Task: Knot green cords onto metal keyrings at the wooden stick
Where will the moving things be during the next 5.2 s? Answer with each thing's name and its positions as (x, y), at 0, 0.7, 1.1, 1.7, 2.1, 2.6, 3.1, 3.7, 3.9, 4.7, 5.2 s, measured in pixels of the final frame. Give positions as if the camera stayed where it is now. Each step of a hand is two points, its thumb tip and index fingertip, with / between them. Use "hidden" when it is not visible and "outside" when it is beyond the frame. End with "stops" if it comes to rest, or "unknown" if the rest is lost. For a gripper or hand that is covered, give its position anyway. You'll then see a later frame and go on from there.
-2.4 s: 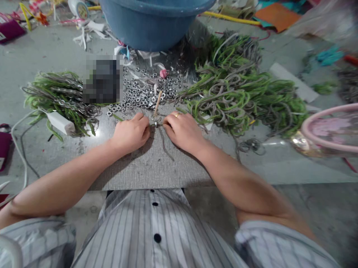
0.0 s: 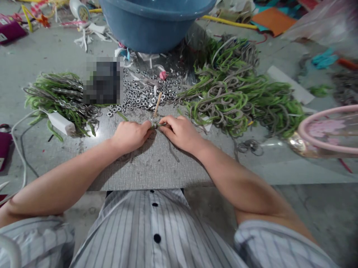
small metal hex nut: hidden hidden hidden hidden hidden hidden hidden hidden (167, 103) (156, 129) (152, 130)
left hand: (150, 131)/(144, 129) (148, 129)/(142, 128) (149, 129)/(143, 128) (143, 130)/(149, 124) (143, 127)/(145, 122) (140, 126)/(144, 127) (136, 124)/(145, 124) (140, 128)/(149, 128) (141, 129)/(151, 128) (145, 131)/(149, 130) (145, 131)/(139, 138)
right hand: (160, 127)/(158, 126) (161, 130)/(162, 133) (160, 133)/(162, 134) (165, 126)/(156, 124) (166, 124)/(163, 119) (165, 124)/(160, 128) (163, 104)/(159, 98) (163, 99)/(164, 101) (166, 101)/(166, 104) (156, 131)/(158, 134) (155, 134)/(151, 131)

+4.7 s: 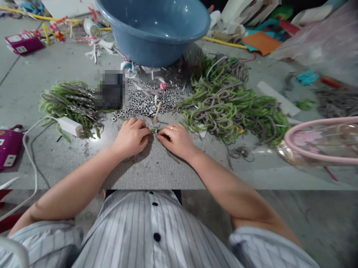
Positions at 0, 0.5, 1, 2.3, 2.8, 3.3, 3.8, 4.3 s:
left hand: (146, 135)/(149, 135) (146, 135)/(140, 142) (139, 132)/(137, 134) (141, 121)/(141, 123) (138, 119)/(135, 123) (135, 120)/(138, 120) (148, 129)/(148, 125) (155, 137)/(158, 132)
right hand: (156, 136)/(158, 138) (156, 138)/(151, 136) (155, 146)/(149, 146) (157, 141)/(150, 140) (178, 121)/(175, 120) (181, 127)/(188, 131) (171, 130)/(172, 133) (163, 138)/(165, 141)

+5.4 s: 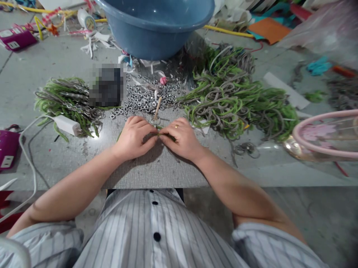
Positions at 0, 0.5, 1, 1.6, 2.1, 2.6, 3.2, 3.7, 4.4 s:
left hand: (156, 136)/(156, 135) (152, 136)/(153, 137) (159, 137)/(158, 133) (158, 134)/(154, 136) (158, 132)/(152, 138) (155, 137)/(154, 141) (151, 135)/(153, 135) (151, 135)/(151, 136) (149, 135)/(149, 137)

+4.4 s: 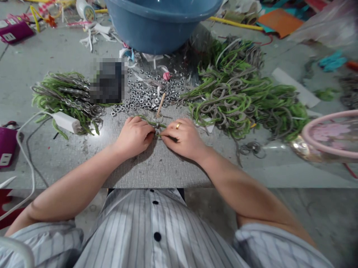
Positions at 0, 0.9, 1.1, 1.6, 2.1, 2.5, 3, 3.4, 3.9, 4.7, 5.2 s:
green and gray cord on a keyring: (158, 128) (157, 128) (158, 128) (157, 128) (155, 129) (152, 127) (150, 126) (145, 123) (146, 120) (158, 130) (157, 129)
left hand: (151, 133)/(150, 135) (151, 133)/(153, 134) (152, 134)/(153, 134) (153, 132)/(152, 136) (145, 128)/(145, 131) (129, 116)/(130, 117) (128, 118)/(126, 112) (123, 128)/(119, 130) (136, 109)/(132, 114) (155, 124)/(151, 126) (152, 126)/(150, 126)
right hand: (161, 136)/(160, 138) (160, 133)/(158, 135) (160, 133)/(157, 134) (159, 135)/(156, 131) (158, 135)/(156, 132) (159, 135)/(157, 132) (157, 138)/(154, 128) (148, 151)/(144, 130) (148, 151)/(144, 134) (158, 138)/(161, 137) (162, 134)/(160, 137)

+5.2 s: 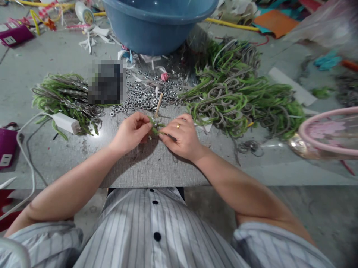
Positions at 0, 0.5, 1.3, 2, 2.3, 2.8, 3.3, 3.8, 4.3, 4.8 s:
left hand: (150, 125)/(148, 126) (154, 134)/(162, 129) (156, 133)/(157, 135) (151, 131)/(152, 134) (151, 133)/(151, 135) (151, 133)/(152, 134) (151, 132)/(154, 134) (151, 132)/(152, 135) (151, 132)/(153, 134) (153, 136)/(155, 131)

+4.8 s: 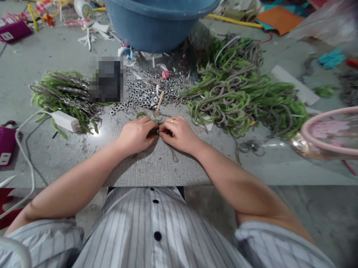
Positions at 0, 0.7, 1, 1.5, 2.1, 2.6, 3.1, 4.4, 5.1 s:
left hand: (153, 135)/(155, 130) (153, 133)/(153, 130) (153, 133)/(153, 130) (153, 134)/(154, 130) (153, 133)/(154, 130) (153, 134)/(155, 127) (144, 126)/(147, 125) (155, 133)/(154, 128) (153, 135)/(152, 132)
right hand: (160, 133)/(160, 136) (160, 133)/(160, 134) (158, 132)/(158, 134) (170, 128)/(171, 131) (195, 112)/(193, 115) (192, 115)/(190, 113) (170, 126)/(167, 128) (166, 151)/(160, 150) (159, 130)/(158, 132)

